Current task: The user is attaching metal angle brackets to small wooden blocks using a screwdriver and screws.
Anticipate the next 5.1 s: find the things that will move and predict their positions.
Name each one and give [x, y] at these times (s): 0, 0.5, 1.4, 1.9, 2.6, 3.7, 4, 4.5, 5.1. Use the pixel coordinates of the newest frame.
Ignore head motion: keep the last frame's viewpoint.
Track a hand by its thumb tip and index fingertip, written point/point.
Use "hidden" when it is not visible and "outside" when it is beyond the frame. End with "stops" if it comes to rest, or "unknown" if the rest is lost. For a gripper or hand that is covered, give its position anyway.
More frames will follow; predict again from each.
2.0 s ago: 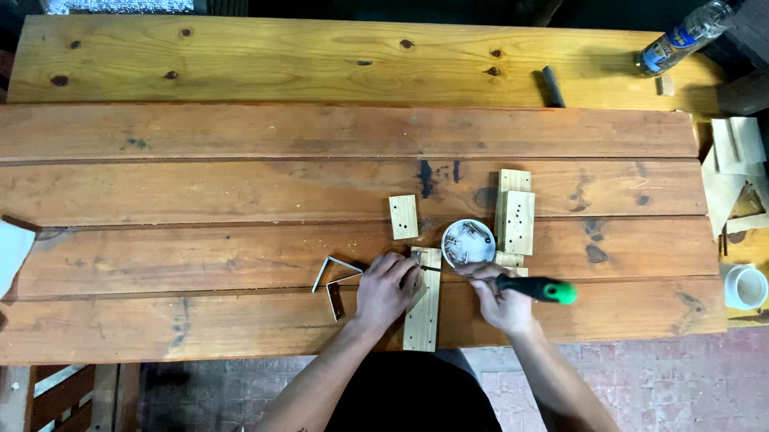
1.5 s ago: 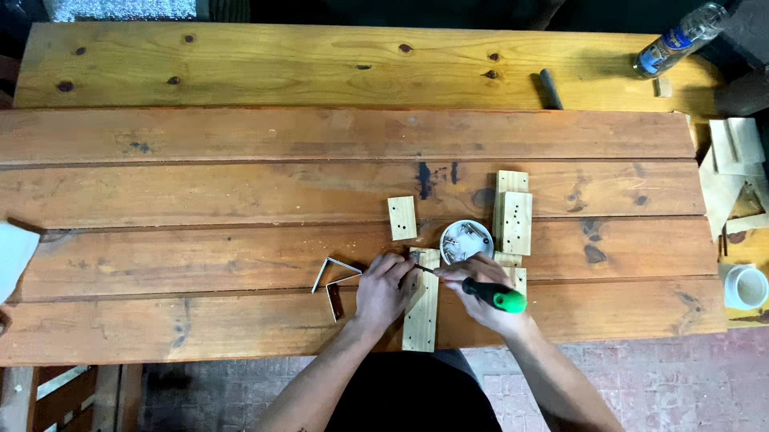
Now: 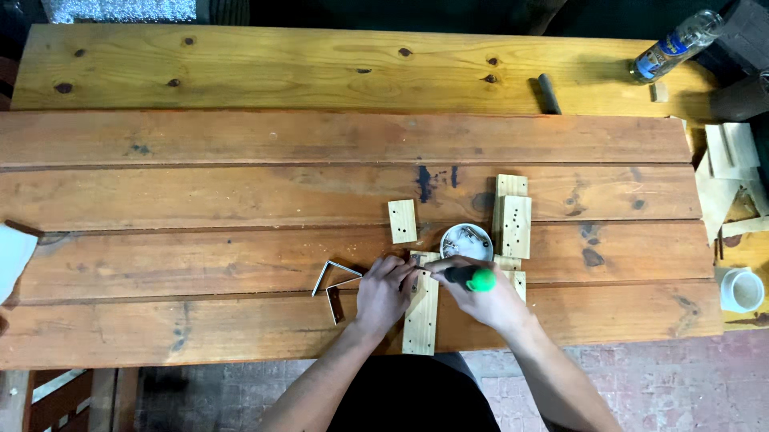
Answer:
screwdriver with black and green handle: [459, 275] [455, 270] [463, 282] [458, 273] [494, 286] [446, 309] stops
long wooden block with metal bracket: [422, 305] [421, 305] [420, 305] [421, 305] [421, 305] [409, 283] [383, 284] [404, 234] [455, 212]
left hand: [417, 270]/[416, 265] [417, 269]/[416, 264] [415, 271]/[416, 262] [416, 271]/[416, 265] [417, 272]/[414, 263] [410, 307]/[403, 270] [380, 302]/[398, 280] [373, 266]/[397, 241] [416, 268]/[405, 245]
right hand: [435, 273]/[430, 268] [427, 269]/[428, 265] [423, 273]/[426, 268] [432, 268]/[429, 268] [452, 269]/[458, 275] [462, 261]/[447, 254] [432, 251]/[420, 239] [432, 264]/[421, 250] [447, 241]/[452, 230]

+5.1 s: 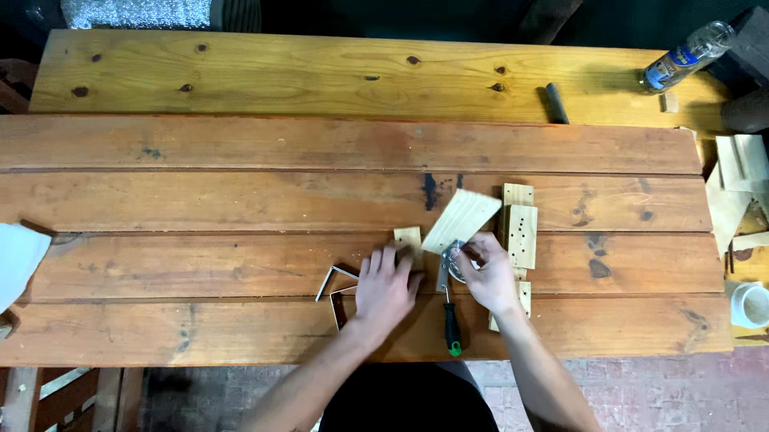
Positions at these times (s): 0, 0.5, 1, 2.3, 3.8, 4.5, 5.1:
long wooden block with metal bracket: [460, 222] [432, 238] [441, 238] [423, 257] [425, 264] [425, 254] [422, 258]
small wooden block with holes: [408, 244] [410, 268] [407, 272] [415, 278] [420, 287] [414, 274] [414, 277]
left hand: [421, 277]/[410, 254] [429, 296]/[408, 284] [409, 298]/[415, 286] [415, 298]/[417, 289] [413, 297]/[421, 286] [413, 297]/[421, 284] [408, 302]/[423, 285]
right hand: [452, 250]/[458, 240] [429, 254]/[436, 248] [441, 252]/[445, 247] [432, 267]/[436, 256] stops

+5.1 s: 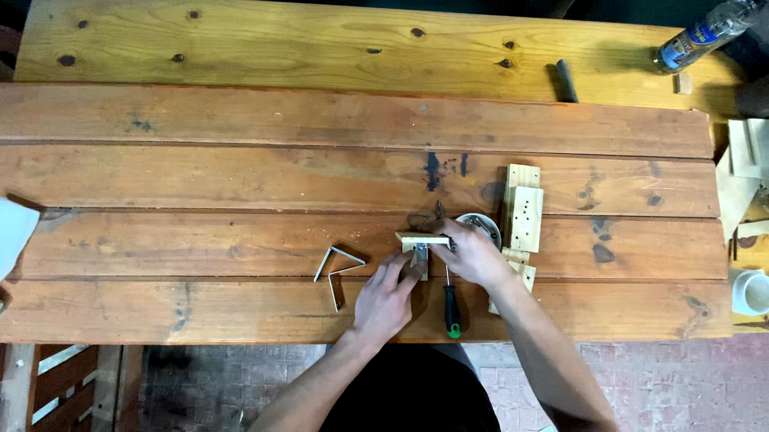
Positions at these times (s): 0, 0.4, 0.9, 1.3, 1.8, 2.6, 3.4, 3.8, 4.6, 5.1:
left hand: [407, 283]/[423, 266] [412, 279]/[419, 263] [409, 286]/[422, 268] [406, 291]/[423, 267] [414, 281]/[418, 260] [422, 278]/[425, 264] [416, 277]/[428, 259] [417, 283]/[425, 261] [417, 277]/[424, 262] [417, 275]/[421, 267]
right hand: [430, 242]/[434, 237] [427, 243]/[431, 235] [429, 249]/[429, 231] [429, 247]/[431, 235] [429, 251]/[430, 237] [458, 244]/[456, 235] [469, 241]/[473, 245] [447, 251]/[441, 244] [428, 254]/[425, 255] [429, 255]/[418, 254]

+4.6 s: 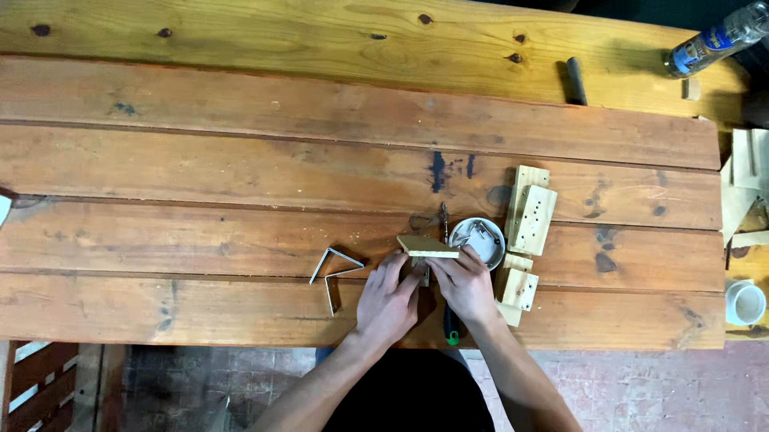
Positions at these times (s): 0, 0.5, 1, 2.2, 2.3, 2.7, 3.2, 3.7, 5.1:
screwdriver with black and green handle: [451, 322] [451, 322] [451, 322] [450, 309] [451, 309] [549, 315] [509, 288] [507, 288] [476, 312]
long wooden block with metal bracket: [427, 246] [426, 245] [425, 246] [422, 240] [423, 239] [422, 238] [423, 238] [423, 238] [425, 231]
left hand: [417, 283]/[426, 267] [417, 279]/[421, 271] [423, 263]/[416, 257] [432, 260]/[426, 253] [433, 261]/[426, 254] [432, 261]/[423, 253] stops
right hand: [430, 259]/[427, 261] [431, 261]/[420, 259] [435, 264]/[424, 261] [459, 290]/[443, 293] [461, 291]/[442, 293] [495, 291]/[503, 297] [477, 278]/[481, 288] [476, 277]/[485, 289] [448, 287]/[443, 281]

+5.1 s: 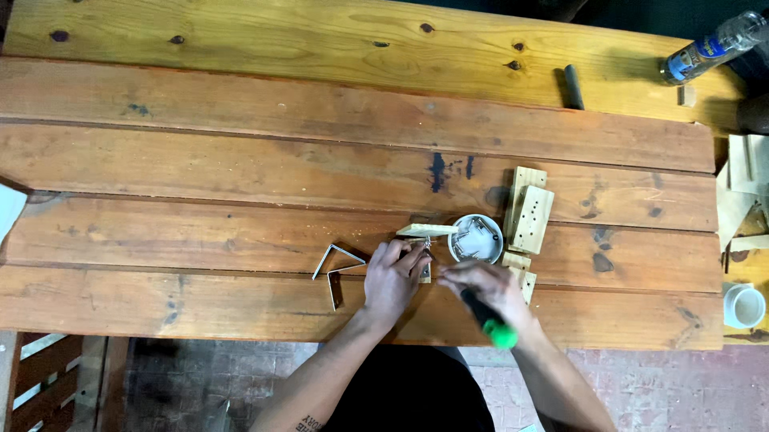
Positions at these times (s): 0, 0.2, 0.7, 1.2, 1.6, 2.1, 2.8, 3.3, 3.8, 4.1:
screwdriver with black and green handle: [476, 307] [490, 276] [480, 275] [482, 292] [483, 275] [487, 264] [485, 274] [492, 283] [461, 324] [461, 324]
right hand: [449, 283]/[444, 277] [451, 268]/[452, 266] [441, 266]/[449, 265] [443, 270]/[442, 267] [446, 261]/[452, 261] [441, 257]/[451, 257] [443, 263]/[449, 260] [449, 272]/[452, 271] [458, 276]/[450, 282] [457, 270]/[445, 269]

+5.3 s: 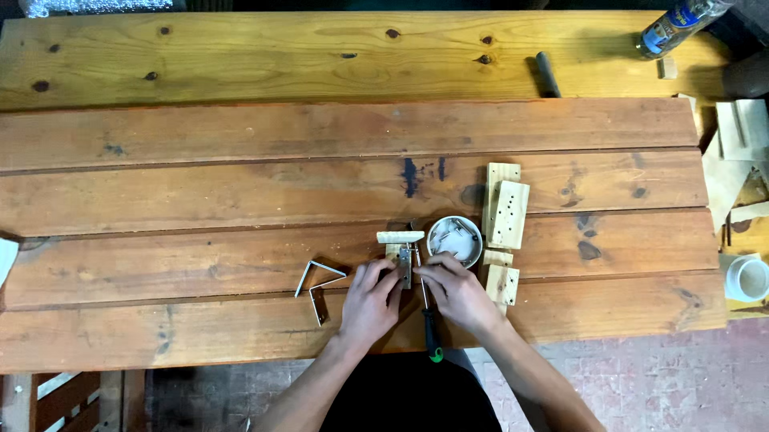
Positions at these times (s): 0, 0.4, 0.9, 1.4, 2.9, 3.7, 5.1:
screwdriver with black and green handle: [429, 319] [429, 319] [429, 319] [418, 328] [457, 336] [454, 338] [464, 321]
right hand: [421, 275]/[414, 272] [406, 284]/[405, 285] [413, 285]/[405, 287] [426, 295]/[419, 299] [429, 304]/[429, 306] [418, 306]/[420, 305] [429, 294]/[436, 299]

